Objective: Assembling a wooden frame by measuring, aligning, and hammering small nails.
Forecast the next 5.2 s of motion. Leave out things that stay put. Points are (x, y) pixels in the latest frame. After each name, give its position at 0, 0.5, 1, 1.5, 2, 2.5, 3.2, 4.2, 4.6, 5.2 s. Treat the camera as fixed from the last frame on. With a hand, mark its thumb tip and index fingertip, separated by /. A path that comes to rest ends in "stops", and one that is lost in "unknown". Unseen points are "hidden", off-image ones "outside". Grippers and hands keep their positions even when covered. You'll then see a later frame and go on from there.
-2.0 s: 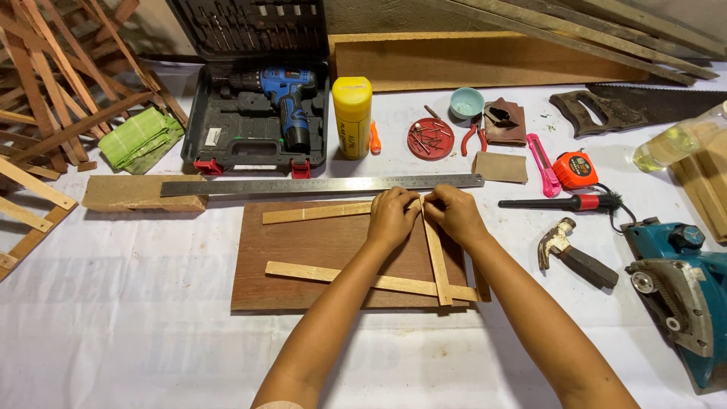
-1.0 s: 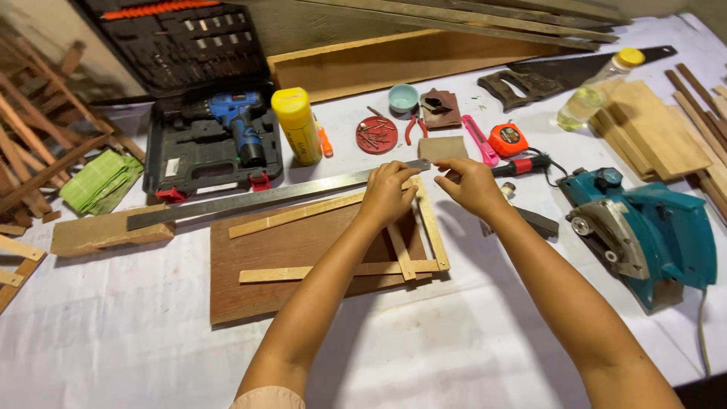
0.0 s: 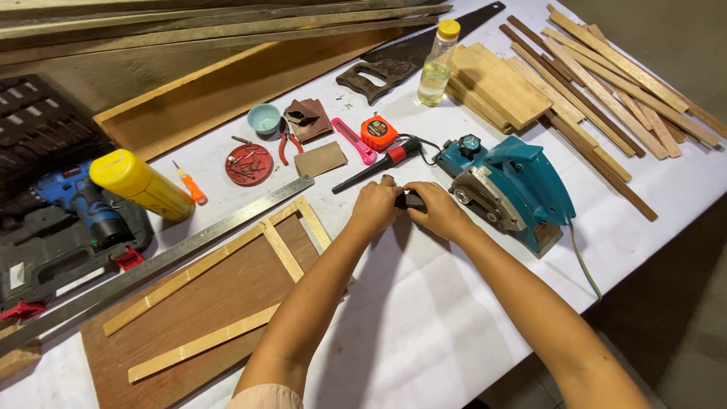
claw hammer with black handle: (402, 198) (333, 189) (280, 208) (289, 208) (282, 220) (279, 216) (293, 205) stops
light wooden slat frame: (282, 250) (282, 250) (282, 250) (301, 271) (304, 274) (304, 272) (300, 263) (299, 259) (302, 262) (302, 264)
left hand: (398, 208)/(403, 193) (331, 210)/(333, 189) (237, 215)/(240, 206) (278, 240)/(265, 222) (274, 240)/(265, 226) (285, 240)/(264, 225) (259, 238)/(258, 224) (273, 230)/(262, 216) stops
right hand: (410, 211)/(406, 187) (340, 217)/(331, 185) (275, 230)/(271, 206) (277, 232)/(273, 206) (270, 242)/(270, 225) (264, 238)/(264, 219) (279, 226)/(282, 213) (266, 221)/(267, 203) (274, 220)/(277, 203) (272, 224)/(272, 204)

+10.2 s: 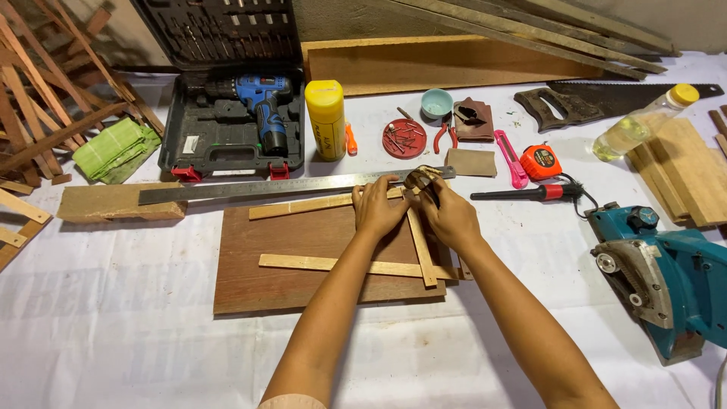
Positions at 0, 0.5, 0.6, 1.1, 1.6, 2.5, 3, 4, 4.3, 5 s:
claw hammer with black handle: (425, 185) (418, 189) (420, 187) (419, 189) (448, 182) (528, 213) (527, 226) stops
light wooden slat frame: (420, 241) (421, 243) (421, 243) (421, 242) (419, 237) (421, 227) (421, 227) (416, 222) stops
left hand: (410, 201)/(396, 179) (410, 203)/(394, 180) (411, 201)/(394, 180) (412, 201)/(395, 180) (412, 203)/(399, 183) (523, 230)/(528, 219) (494, 233)/(503, 219) (419, 279)/(416, 263) (423, 285)/(416, 256) (427, 285)/(430, 267)
right hand: (423, 195)/(429, 178) (416, 200)/(425, 181) (420, 198)/(427, 182) (418, 201)/(427, 184) (445, 193)/(453, 182) (532, 229)/(547, 210) (504, 236)/(514, 217) (427, 282)/(433, 270) (429, 285)/(430, 271) (445, 283)/(444, 267)

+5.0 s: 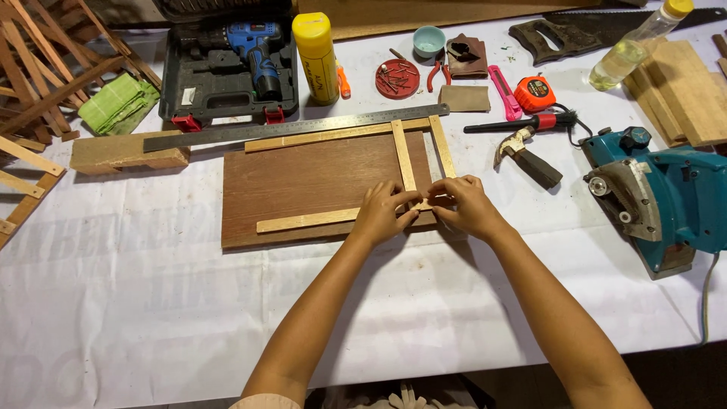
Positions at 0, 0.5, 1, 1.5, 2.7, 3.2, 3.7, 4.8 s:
left hand: (417, 215)/(420, 198) (416, 214)/(416, 200) (414, 214)/(417, 200) (416, 217)/(419, 200) (388, 65)/(390, 61) (381, 72)/(388, 68) (381, 78)/(385, 76) (386, 74)/(390, 71)
right hand: (433, 210)/(432, 195) (429, 211)/(429, 199) (429, 211)/(427, 200) (428, 213)/(424, 204) (397, 64)/(397, 55) (402, 64)/(401, 61) (411, 67)/(407, 63) (400, 64)/(406, 61)

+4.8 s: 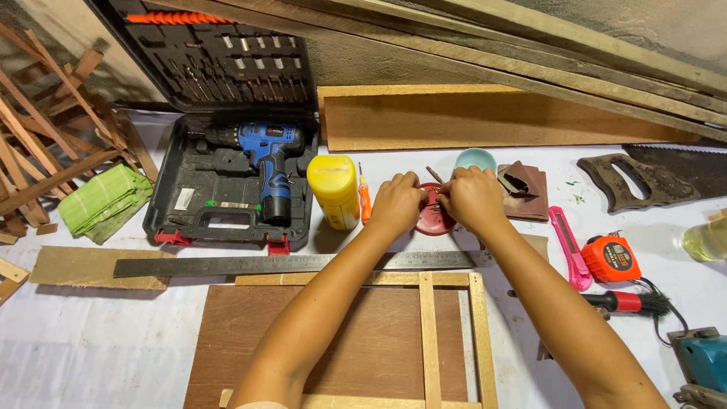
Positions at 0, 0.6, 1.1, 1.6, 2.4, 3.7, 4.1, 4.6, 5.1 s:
small nail: hidden hidden (440, 187) (443, 185) hidden (455, 261) (441, 365) outside outside
left hand: (419, 205)/(424, 201) (419, 206)/(422, 199) (435, 189)/(436, 184) (428, 194)/(425, 194) (422, 203)/(424, 195) (448, 267)/(446, 261) (441, 372)/(442, 355) outside outside
right hand: (438, 198)/(445, 194) (439, 196)/(444, 192) (446, 190)/(445, 185) (450, 187)/(448, 182) (441, 200)/(447, 195) (455, 275)/(449, 254) (448, 373)/(447, 352) outside outside

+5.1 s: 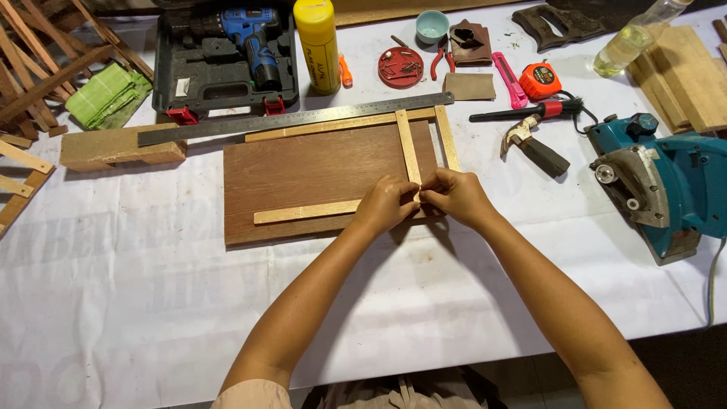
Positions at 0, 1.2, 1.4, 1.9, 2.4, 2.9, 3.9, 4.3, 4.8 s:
claw hammer with black handle: (536, 149) (536, 149) (536, 149) (534, 141) (531, 138) (500, 148) (448, 186) (442, 193) (446, 194)
light wooden slat frame: (408, 149) (415, 146) (413, 134) (410, 150) stops
left hand: (419, 206)/(416, 189) (432, 210)/(424, 194) (464, 188)/(458, 163) (528, 142)/(541, 123) (522, 136)/(536, 126) (499, 133)/(502, 128) (418, 201)/(415, 195) stops
right hand: (425, 195)/(425, 190) (433, 202)/(433, 181) (481, 174)/(486, 153) (542, 150)/(553, 131) (541, 148)/(552, 130) (503, 159)/(515, 138) (447, 202)/(455, 178) (443, 209)/(454, 194) (447, 210)/(449, 184)

